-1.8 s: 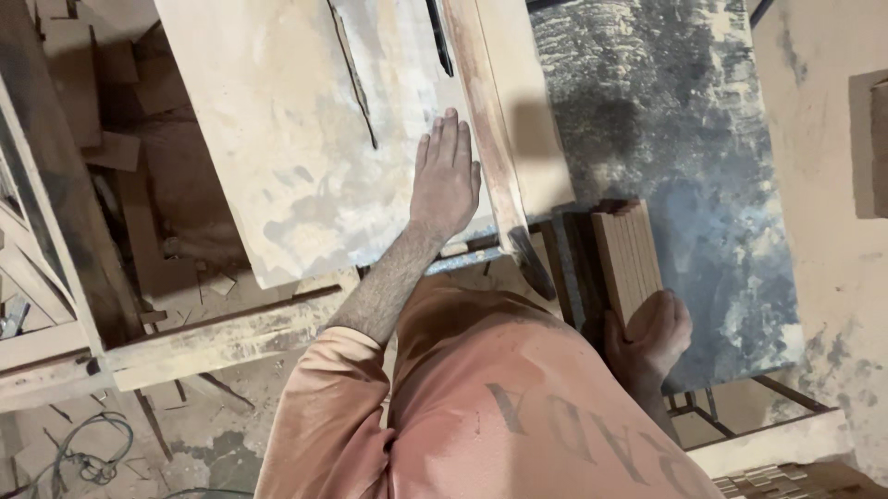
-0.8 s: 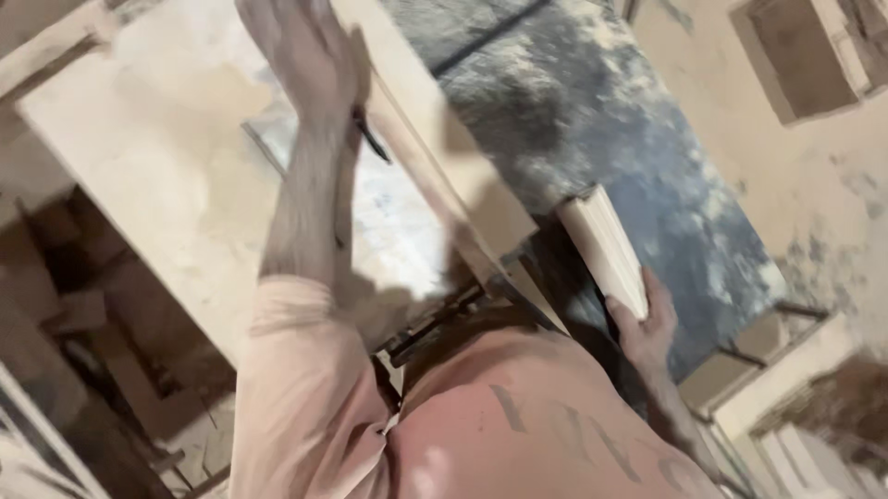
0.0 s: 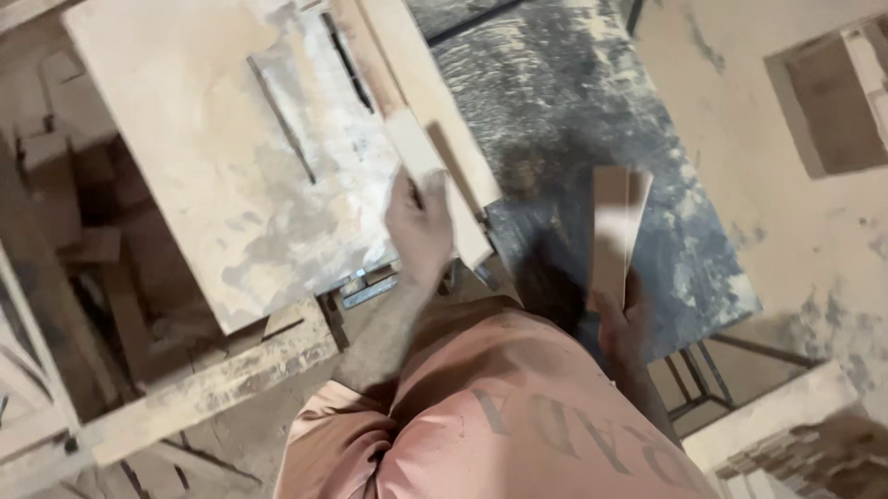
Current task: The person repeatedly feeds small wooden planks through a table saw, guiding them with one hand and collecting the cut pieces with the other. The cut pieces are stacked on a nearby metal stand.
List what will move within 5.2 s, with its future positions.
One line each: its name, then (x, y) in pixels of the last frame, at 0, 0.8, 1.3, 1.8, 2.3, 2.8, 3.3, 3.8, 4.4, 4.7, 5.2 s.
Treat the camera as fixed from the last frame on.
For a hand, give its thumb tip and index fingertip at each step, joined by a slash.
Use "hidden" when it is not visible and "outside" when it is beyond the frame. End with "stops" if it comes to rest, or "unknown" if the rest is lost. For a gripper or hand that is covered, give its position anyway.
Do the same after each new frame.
bundle of small wooden planks: (616, 236) (596, 254) (599, 265) (604, 239) (599, 219) (600, 227) (506, 223) (546, 193) (603, 227) (585, 226) (573, 223)
small pale wooden plank: (436, 187) (381, 143) (341, 55) outside outside hidden hidden hidden hidden hidden hidden
small pale wooden plank: hidden hidden hidden hidden (502, 193) (423, 189) (440, 202) (388, 170) (386, 155) (361, 111) (318, 15)
left hand: (442, 177)/(424, 158) (399, 150)/(381, 120) (354, 61)/(334, 28) (445, 97)/(423, 54) (503, 195)/(504, 176) (418, 184)/(426, 172) (429, 197)/(437, 188) (390, 159)/(363, 139) (400, 166)/(379, 136) (382, 125)/(359, 95) (326, 8)/outside
right hand: (601, 293)/(608, 273) (587, 304)/(629, 273) (588, 307)/(636, 284) (614, 282)/(604, 274) (612, 275)/(584, 266) (599, 268)/(594, 255) (526, 263)/(511, 246) (572, 246)/(564, 223) (598, 272)/(623, 261) (580, 272)/(615, 255) (561, 272)/(593, 249)

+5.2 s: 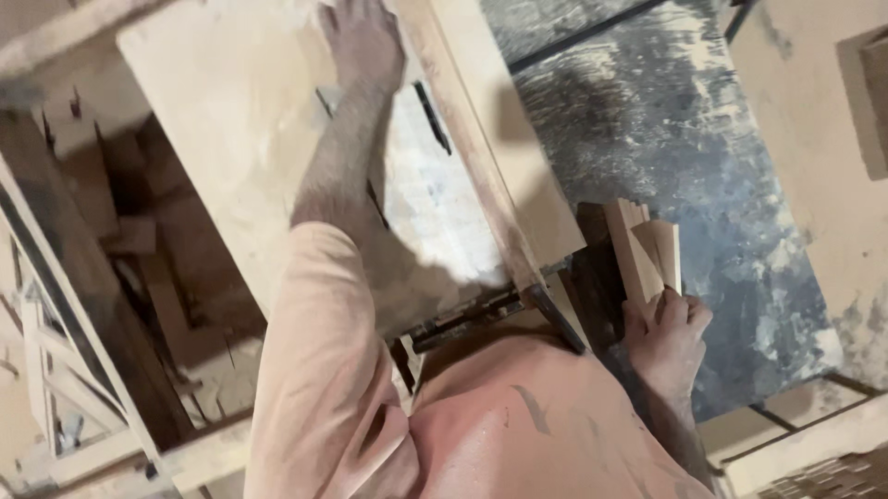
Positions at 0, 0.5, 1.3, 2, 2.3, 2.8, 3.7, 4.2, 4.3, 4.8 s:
bundle of small wooden planks: (645, 261) (696, 295) (647, 286) (655, 299) (651, 280) (657, 248) (623, 274) (642, 291) (649, 293) (645, 284)
small pale wooden plank: (382, 28) outside hidden hidden hidden hidden hidden hidden hidden hidden
small pale wooden plank: hidden hidden (463, 211) (407, 85) outside outside hidden hidden hidden hidden
small pale wooden plank: hidden hidden hidden hidden hidden hidden (464, 208) (429, 139) (419, 118) hidden
left hand: (389, 18)/outside (619, 284)/(641, 242) (462, 201)/(443, 174) (421, 84)/(401, 50) outside (635, 265)/(641, 229) (482, 213)/(459, 181) (449, 149)/(428, 114) (438, 131)/(416, 95) outside
right hand: (629, 311)/(667, 291) (701, 376)/(660, 326) (646, 331)/(679, 310) (650, 349)/(690, 330) (653, 330)/(687, 310) (680, 320)/(649, 286) (656, 321)/(666, 301) (651, 333)/(680, 320) (655, 336)/(683, 321) (643, 332)/(666, 311)

